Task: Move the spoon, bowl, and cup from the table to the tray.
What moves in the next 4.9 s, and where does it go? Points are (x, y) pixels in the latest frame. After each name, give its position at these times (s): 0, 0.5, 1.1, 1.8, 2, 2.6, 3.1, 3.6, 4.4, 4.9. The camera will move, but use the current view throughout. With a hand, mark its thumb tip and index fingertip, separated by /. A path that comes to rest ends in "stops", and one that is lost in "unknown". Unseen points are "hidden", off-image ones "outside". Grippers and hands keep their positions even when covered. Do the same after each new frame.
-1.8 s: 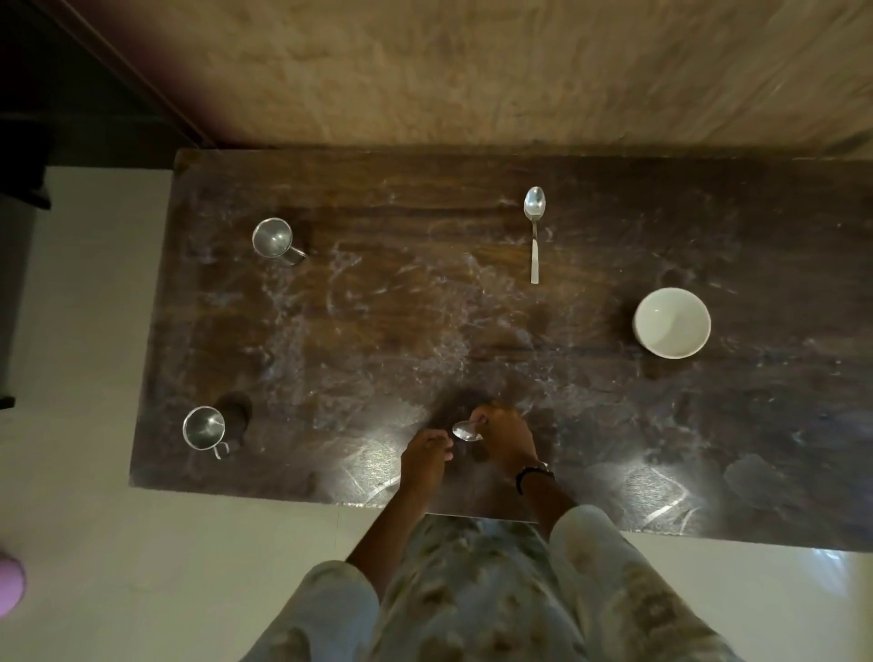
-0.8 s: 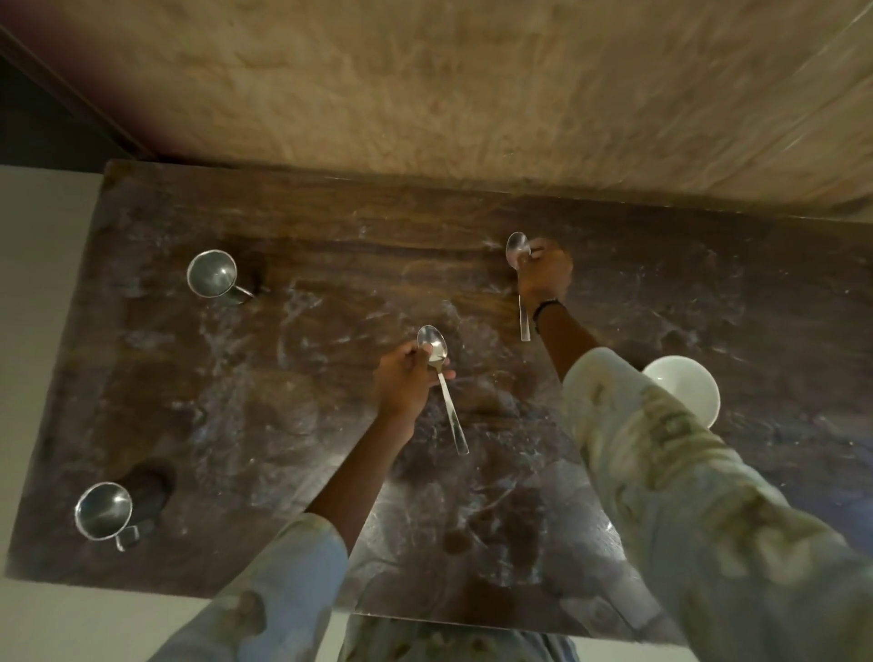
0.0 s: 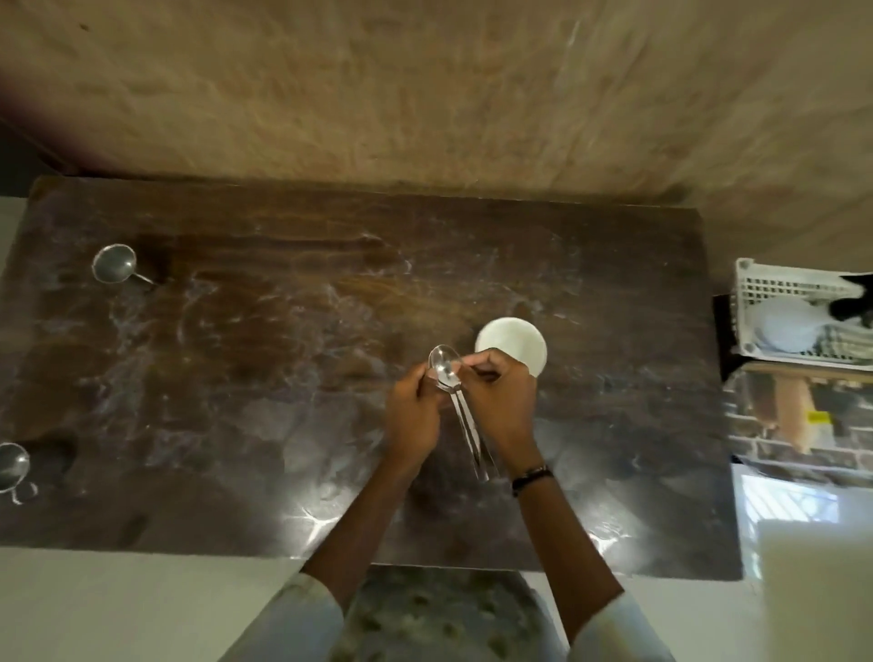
steel spoon: (460, 405) (593, 455) (689, 454) (805, 401) (801, 394) stops
white bowl: (511, 347) (511, 347) (511, 347) (511, 347) (511, 347) (511, 347) (511, 347) (511, 347) (514, 355) (703, 409)
left hand: (434, 368)/(448, 376) (576, 432)/(582, 441) (666, 448)/(646, 427) (769, 396)/(758, 386) (762, 393)/(755, 383) (764, 389)/(753, 376) (766, 399)/(756, 385) (601, 408)/(585, 396) (493, 369)/(483, 357) (691, 415)/(677, 400)
right hand: (455, 364)/(458, 365) (590, 438)/(584, 424) (722, 493)/(715, 472) (832, 428)/(817, 406) (822, 420)/(812, 399) (818, 418)/(808, 396) (837, 415)/(830, 395) (718, 396)/(693, 383) (550, 356)/(541, 351) (749, 415)/(737, 401)

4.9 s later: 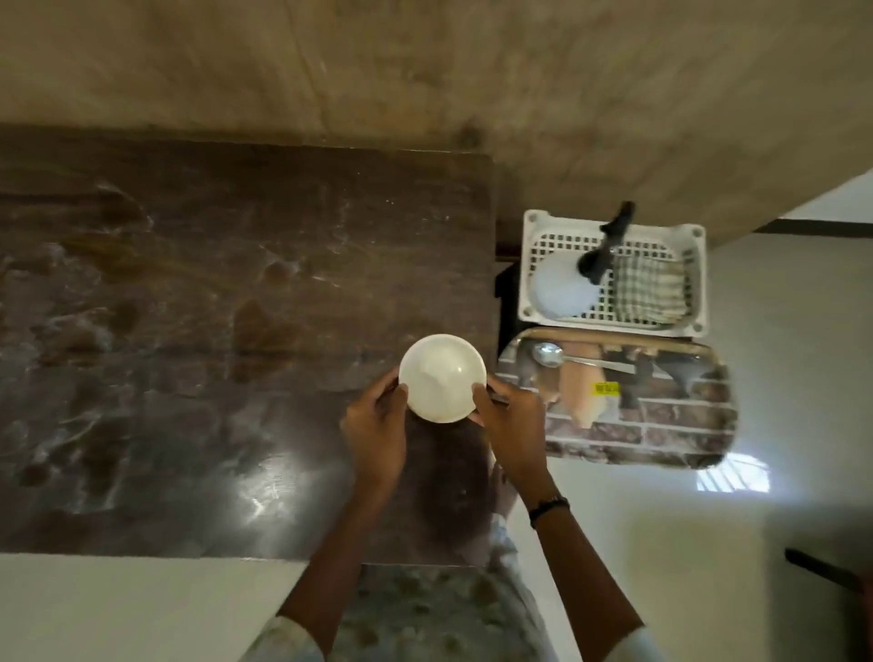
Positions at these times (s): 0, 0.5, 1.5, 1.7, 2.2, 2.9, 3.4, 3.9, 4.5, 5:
white bowl: (442, 378) (677, 405) (687, 389) stops
small steel cup: hidden hidden hidden hidden outside outside outside outside outside (55, 406)
small steel cup: outside outside outside outside outside outside outside outside outside (119, 364)
left hand: (403, 386)/(399, 369) (650, 411)/(648, 379) (623, 375)/(625, 360) (554, 366)/(562, 357) (214, 398)/(210, 388) outside outside outside outside (66, 437)/(68, 435)
right hand: (476, 384)/(476, 369) (707, 427)/(702, 417) (703, 389)/(711, 369) (615, 383)/(610, 360) (291, 373)/(286, 362) outside outside outside outside (128, 398)/(125, 394)

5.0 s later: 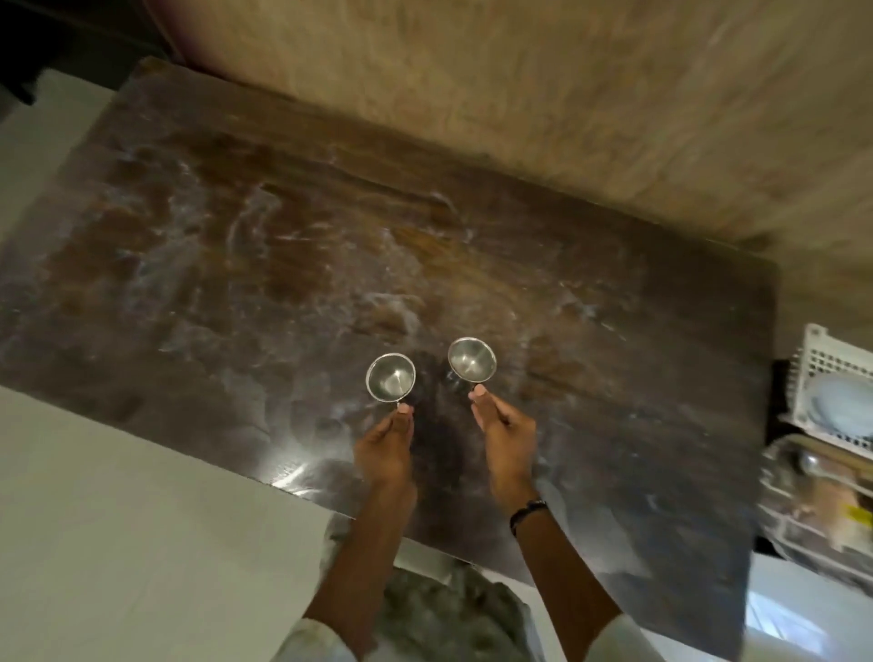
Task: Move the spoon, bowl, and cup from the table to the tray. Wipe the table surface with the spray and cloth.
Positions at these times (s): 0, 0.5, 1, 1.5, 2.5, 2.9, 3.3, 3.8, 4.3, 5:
small steel cup: (391, 378) (554, 413) (686, 445) (861, 531) (857, 525) stops
small steel cup: (472, 360) (625, 421) (760, 459) outside outside stops
white spray bottle with black nozzle: (846, 405) (846, 405) (846, 405) (846, 405) (846, 405) (846, 405) (857, 404) outside outside outside
folded checkered cloth: outside outside outside outside outside outside outside outside (854, 631) outside
left hand: (410, 411)/(411, 410) (566, 450)/(576, 448) (702, 483)/(697, 480) outside/(862, 558) outside outside outside outside (772, 654)/(804, 624) outside
right hand: (475, 394)/(471, 389) (622, 456)/(615, 449) (764, 497)/(742, 485) outside outside outside outside outside (854, 631)/(826, 600) outside

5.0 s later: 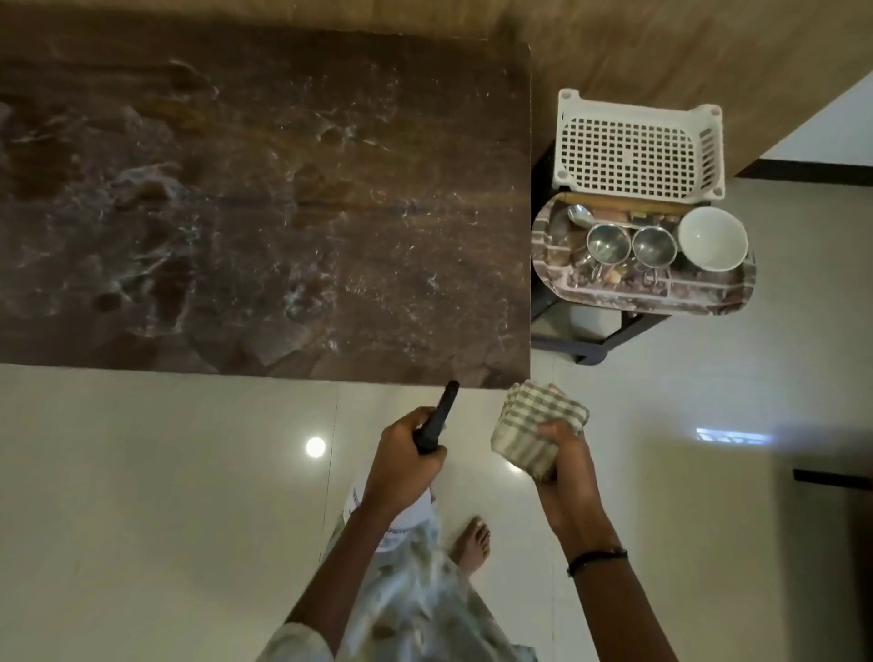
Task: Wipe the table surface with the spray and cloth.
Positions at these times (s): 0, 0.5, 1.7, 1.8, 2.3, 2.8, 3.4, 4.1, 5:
white spray bottle with black nozzle: (402, 485) (425, 494) (416, 455) (423, 452) (397, 440) (383, 413) (388, 390) (428, 373) (402, 355)
folded checkered cloth: (537, 427) (566, 449) (556, 416) (556, 414) (501, 353) (494, 338) (472, 327) (508, 348) (498, 297)
left hand: (439, 450)/(449, 428) (463, 456)/(469, 450) (461, 419)/(465, 419) (474, 418)/(477, 418) (428, 401)/(438, 389) (414, 372)/(423, 359) (426, 351)/(429, 343) (479, 331)/(484, 325) (440, 309)/(440, 303)
right hand: (543, 428)/(544, 391) (567, 450)/(571, 412) (558, 414)/(562, 384) (558, 412)/(562, 382) (463, 370)/(497, 326) (460, 352)/(483, 317) (439, 345)/(455, 307) (475, 375)/(480, 340) (475, 325)/(476, 286)

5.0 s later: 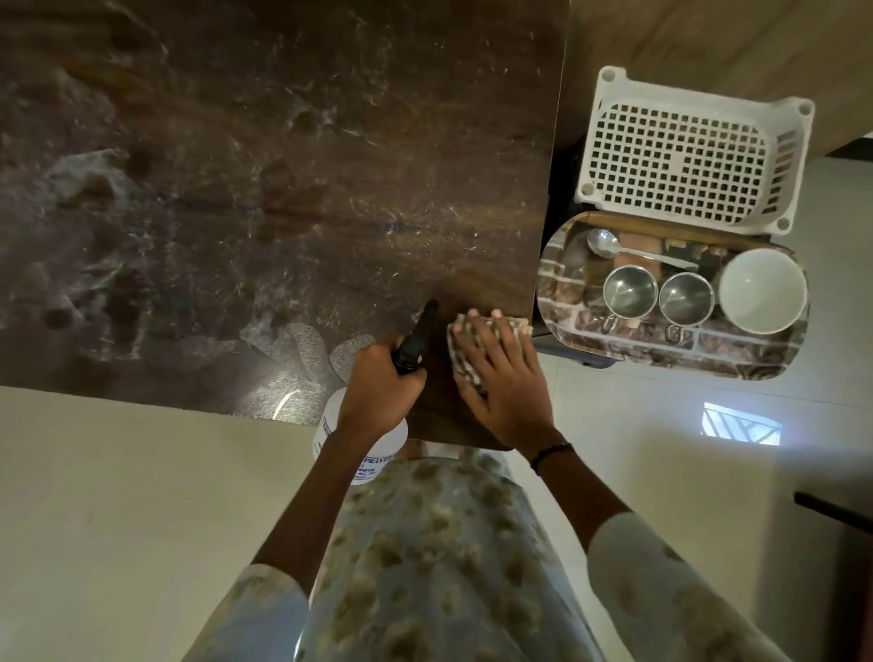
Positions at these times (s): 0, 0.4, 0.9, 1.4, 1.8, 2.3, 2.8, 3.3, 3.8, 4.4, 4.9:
white spray bottle with black nozzle: (371, 414) (365, 403) (372, 367) (419, 332) (405, 331) (385, 322) (378, 304) (368, 265) (419, 235) (403, 227) (394, 206)
folded checkered cloth: (487, 351) (452, 313) (455, 278) (515, 307) (510, 305) (470, 252) (464, 210) (480, 183) (524, 223) (535, 156) (527, 150)
left hand: (415, 370)/(417, 360) (418, 353)/(414, 349) (421, 323)/(420, 319) (479, 296)/(480, 299) (453, 291)/(459, 289) (423, 266)/(422, 262) (417, 249)/(419, 242) (417, 215)/(423, 211) (481, 199)/(481, 202) (452, 179)/(453, 174) (437, 151)/(442, 147)
right hand: (460, 374)/(466, 326) (421, 340)/(425, 296) (423, 307)/(428, 262) (480, 329)/(488, 283) (481, 329)/(487, 279) (445, 281)/(443, 231) (428, 235)/(435, 191) (443, 206)/(456, 162) (493, 252)/(502, 196) (499, 183)/(511, 132) (496, 177)/(502, 126)

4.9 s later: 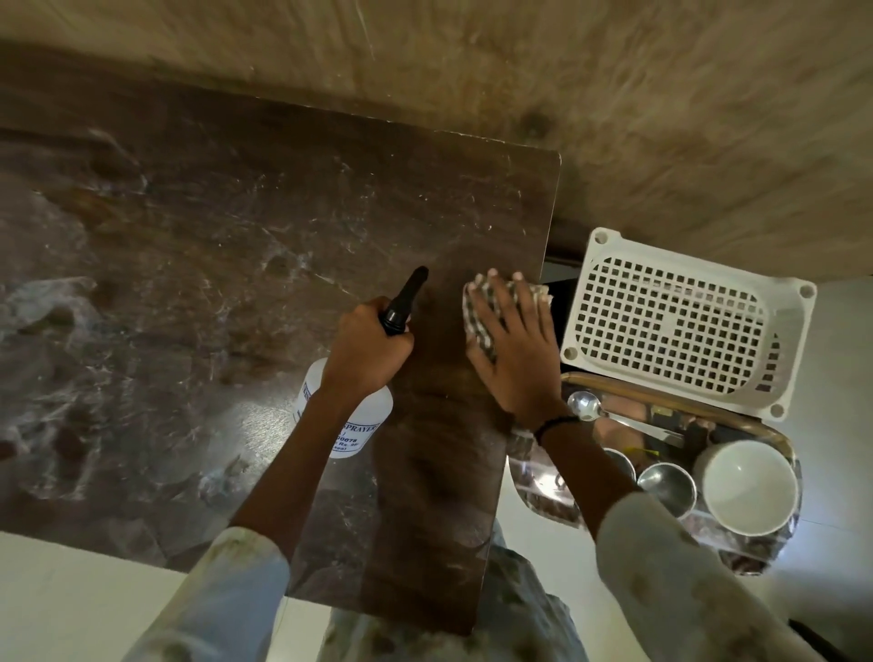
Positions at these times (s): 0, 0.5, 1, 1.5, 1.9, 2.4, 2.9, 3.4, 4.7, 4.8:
white spray bottle with black nozzle: (353, 386) (362, 360) (401, 306) (392, 297) (371, 308) (332, 314) (313, 302) (282, 295) (248, 355) (250, 366)
folded checkered cloth: (505, 314) (499, 305) (486, 302) (501, 286) (512, 166) (524, 160) (502, 182) (461, 149) (387, 151) (345, 179)
left hand: (405, 328)/(411, 322) (412, 303)/(418, 296) (465, 264)/(468, 258) (453, 249)/(451, 250) (420, 253)/(421, 246) (377, 260)/(380, 254) (368, 249)/(373, 242) (339, 238)/(339, 233) (296, 300)/(302, 289) (298, 314)/(305, 303)
right hand: (471, 339)/(481, 286) (467, 333)/(471, 279) (453, 331)/(455, 285) (469, 316)/(476, 260) (472, 189)/(485, 141) (483, 184)/(496, 135) (467, 205)/(477, 155) (426, 175)/(434, 124) (354, 178)/(355, 130) (322, 211)/(314, 167)

